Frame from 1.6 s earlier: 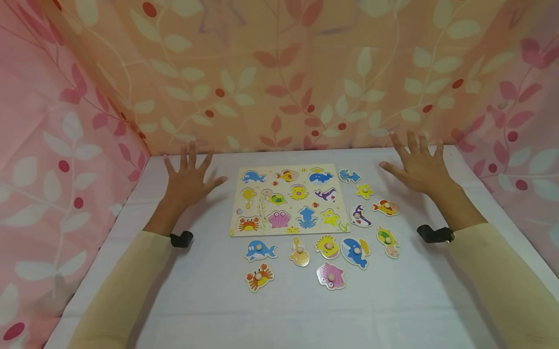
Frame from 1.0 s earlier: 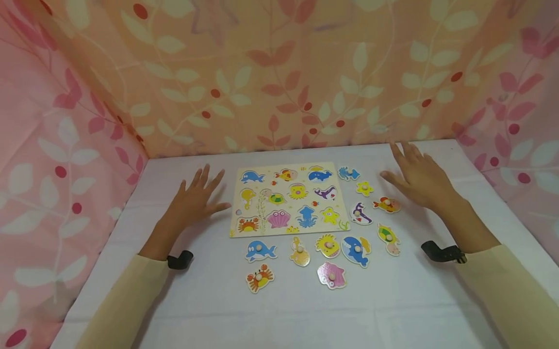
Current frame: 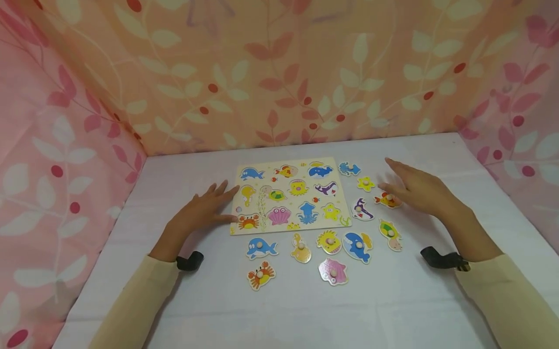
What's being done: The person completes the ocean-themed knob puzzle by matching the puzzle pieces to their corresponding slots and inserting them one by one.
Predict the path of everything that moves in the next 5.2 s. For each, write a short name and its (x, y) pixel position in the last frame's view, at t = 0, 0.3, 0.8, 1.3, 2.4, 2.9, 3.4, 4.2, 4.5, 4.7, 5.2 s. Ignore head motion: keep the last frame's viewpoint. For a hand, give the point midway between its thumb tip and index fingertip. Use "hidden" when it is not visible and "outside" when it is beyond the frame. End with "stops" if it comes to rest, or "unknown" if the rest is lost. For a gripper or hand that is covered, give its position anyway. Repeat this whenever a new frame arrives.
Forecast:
red and yellow fish puzzle piece: (388, 201) (388, 201) (387, 200) (387, 200) (387, 200) (388, 195) (378, 190) (352, 185) (343, 182) (336, 178) (319, 175)
right hand: (383, 175) (386, 187) (393, 199) (392, 202) (388, 199) (389, 195) (379, 190) (352, 185) (345, 181) (338, 178) (320, 174)

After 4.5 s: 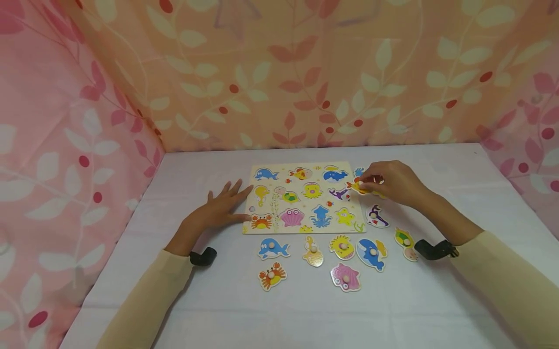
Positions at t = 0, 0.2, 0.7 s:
red and yellow fish puzzle piece: (359, 187) (352, 183) (334, 179)
right hand: (360, 186) (354, 182) (335, 178)

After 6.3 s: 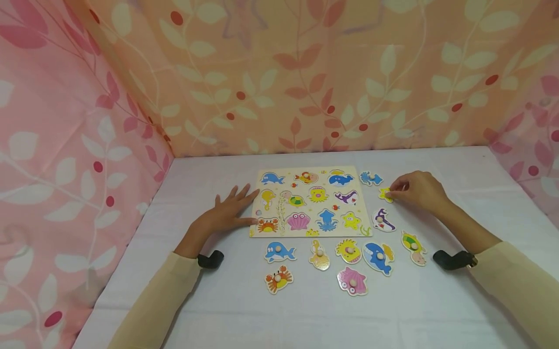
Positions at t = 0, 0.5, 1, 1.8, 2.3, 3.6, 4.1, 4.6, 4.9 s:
yellow starfish puzzle piece: (386, 195) (386, 195) (387, 194) (371, 207) (359, 214) (350, 219) stops
right hand: (390, 194) (389, 195) (391, 193) (372, 208) (361, 215) (350, 223) stops

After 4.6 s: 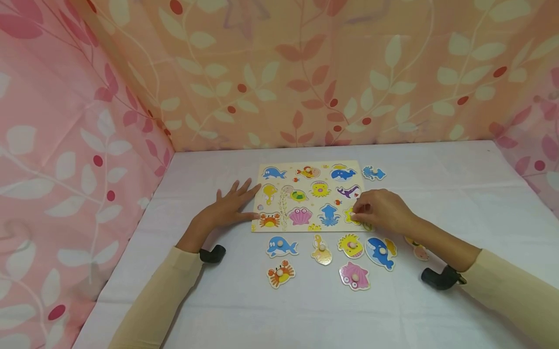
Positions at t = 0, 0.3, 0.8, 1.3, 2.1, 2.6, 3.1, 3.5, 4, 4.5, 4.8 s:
right hand: (351, 219) (352, 218) (372, 215) (397, 227) (419, 249) (420, 247) (418, 247) (419, 250) (418, 250) (420, 249) (418, 243)

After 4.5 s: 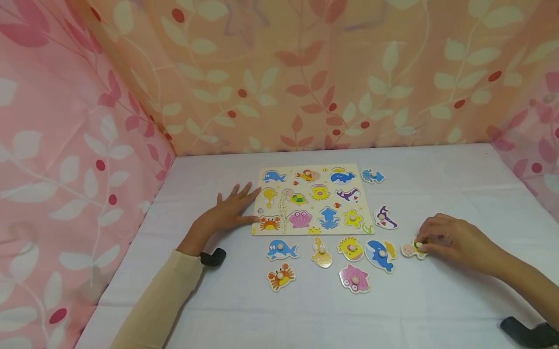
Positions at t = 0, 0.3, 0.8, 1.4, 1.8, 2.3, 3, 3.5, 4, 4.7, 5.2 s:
green turtle puzzle piece: (416, 249) (412, 241) (397, 231) (369, 219) (349, 211) (331, 205) (307, 199) (295, 199) stops
right hand: (419, 251) (417, 245) (403, 233) (372, 220) (353, 213) (333, 208) (310, 200) (297, 198) (295, 196) stops

